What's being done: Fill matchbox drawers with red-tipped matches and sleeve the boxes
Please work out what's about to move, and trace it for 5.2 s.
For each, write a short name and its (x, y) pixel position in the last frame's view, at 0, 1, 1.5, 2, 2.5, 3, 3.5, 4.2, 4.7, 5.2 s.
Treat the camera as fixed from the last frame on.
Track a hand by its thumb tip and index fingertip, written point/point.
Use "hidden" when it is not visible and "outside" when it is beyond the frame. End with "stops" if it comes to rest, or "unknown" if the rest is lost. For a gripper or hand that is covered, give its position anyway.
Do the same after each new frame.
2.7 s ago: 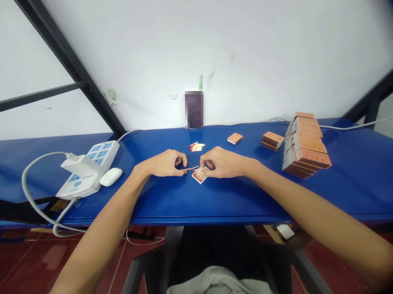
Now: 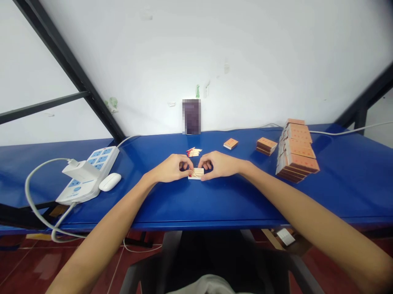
left hand: (194, 173)/(193, 173) (183, 154)/(186, 153) (187, 157)/(191, 153) (186, 158)/(190, 155) (186, 158)/(188, 157) (187, 159)/(189, 157) stops
right hand: (202, 181)/(201, 173) (202, 159)/(198, 158) (199, 153)/(193, 152) (196, 153)/(197, 155) (197, 157)/(196, 158) (199, 158)/(195, 157) (199, 158)/(194, 157) (200, 158)/(194, 155) (200, 158)/(193, 154) (199, 158)/(192, 158)

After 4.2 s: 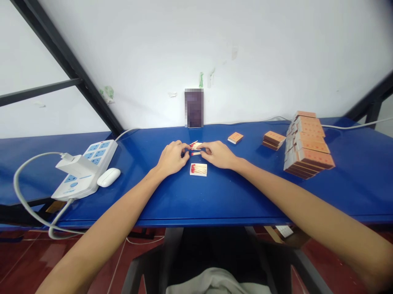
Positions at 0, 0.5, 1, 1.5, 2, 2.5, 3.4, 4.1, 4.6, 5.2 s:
left hand: (188, 152)/(191, 150) (188, 151)/(193, 149) (188, 153)/(193, 151) (187, 151)/(191, 148) (187, 152)/(191, 147) (187, 152)/(191, 150) (186, 153)/(193, 151) (186, 153)/(193, 152) (187, 151)/(190, 151) (195, 156)/(195, 155)
right hand: (203, 152)/(196, 150) (203, 153)/(194, 149) (202, 153)/(194, 153) (202, 151)/(196, 149) (203, 151)/(197, 149) (203, 151)/(198, 151) (203, 147)/(199, 147) (202, 147)/(202, 150) (201, 150)/(202, 154) (201, 154)/(201, 158)

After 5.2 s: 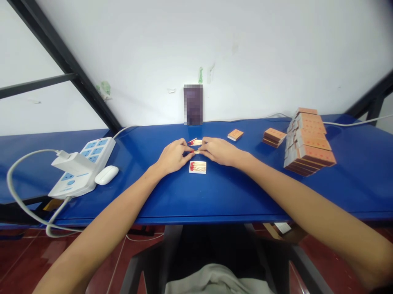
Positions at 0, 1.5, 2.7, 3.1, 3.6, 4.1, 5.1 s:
bunch of red-tipped matches: (196, 152) (196, 149) (196, 166) (197, 165) hidden hidden hidden
left hand: (194, 153)/(194, 153) (195, 151)/(192, 151) (191, 165)/(180, 169) (192, 168)/(184, 173) (193, 163)/(183, 167) (189, 153)/(189, 157) (185, 149)/(188, 143)
right hand: (200, 152)/(200, 156) (200, 151)/(199, 149) (198, 168)/(202, 165) (200, 166)/(201, 166) (203, 150)/(203, 154) (200, 149)/(197, 146) (200, 142)/(198, 144)

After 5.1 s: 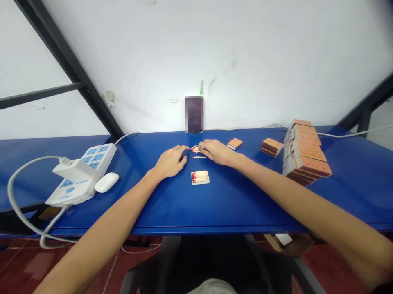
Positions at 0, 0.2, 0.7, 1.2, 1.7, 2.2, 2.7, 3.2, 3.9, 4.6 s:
left hand: (186, 157)/(190, 150) (185, 152)/(186, 149) (173, 148)/(178, 142) (183, 153)/(180, 158) (186, 156)/(177, 163) (184, 153)/(177, 160) (185, 158)/(191, 152) (194, 160)/(196, 157) (194, 160)/(194, 160) (195, 160)/(192, 163)
right hand: (201, 150)/(199, 152) (198, 150)/(198, 152) (198, 151)/(199, 153) (200, 151)/(199, 154) (201, 150)/(198, 151) (201, 151)/(198, 151) (201, 153)/(199, 155) (198, 158)/(197, 159) (198, 159)/(197, 158) (198, 160)/(199, 161)

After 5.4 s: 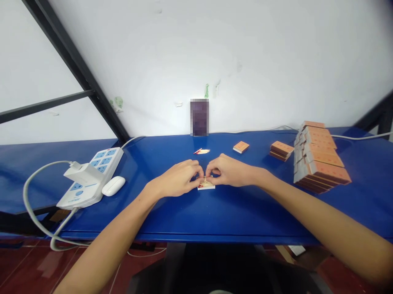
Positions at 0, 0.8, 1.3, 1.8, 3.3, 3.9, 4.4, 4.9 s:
white matchbox drawer: (206, 185) (205, 182) (206, 181) (206, 181) (205, 172) (203, 168) (203, 168) hidden
orange matchbox sleeve: (241, 147) (241, 147) (241, 147) (234, 150) (226, 163) (219, 168) (215, 168) (211, 169)
left hand: (203, 179)/(200, 182) (204, 180)/(198, 180) (201, 169)/(205, 170) (203, 170)/(206, 172) (204, 178)/(207, 171) (203, 172)/(210, 164) (205, 174)/(204, 166) (208, 177)/(209, 162)
right hand: (206, 181)/(210, 184) (204, 180)/(206, 182) (218, 159)/(211, 159) (240, 152)/(229, 146) (226, 169)/(218, 160) (219, 174)/(209, 158) (215, 173)/(212, 164) (210, 176)/(204, 169)

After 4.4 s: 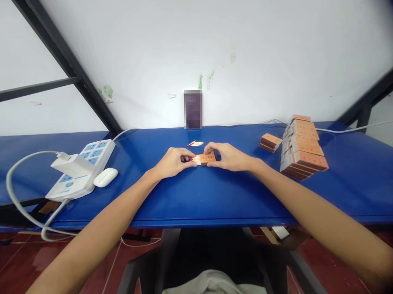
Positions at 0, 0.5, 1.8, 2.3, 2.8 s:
orange matchbox sleeve: (208, 158) (203, 159) (270, 136) stops
left hand: (198, 165)/(197, 157) (200, 168)/(201, 153) (198, 160)/(200, 160) (194, 147)/(194, 141) (196, 143)/(197, 145)
right hand: (207, 164)/(205, 156) (202, 167)/(197, 160) (266, 140)/(260, 131) unknown

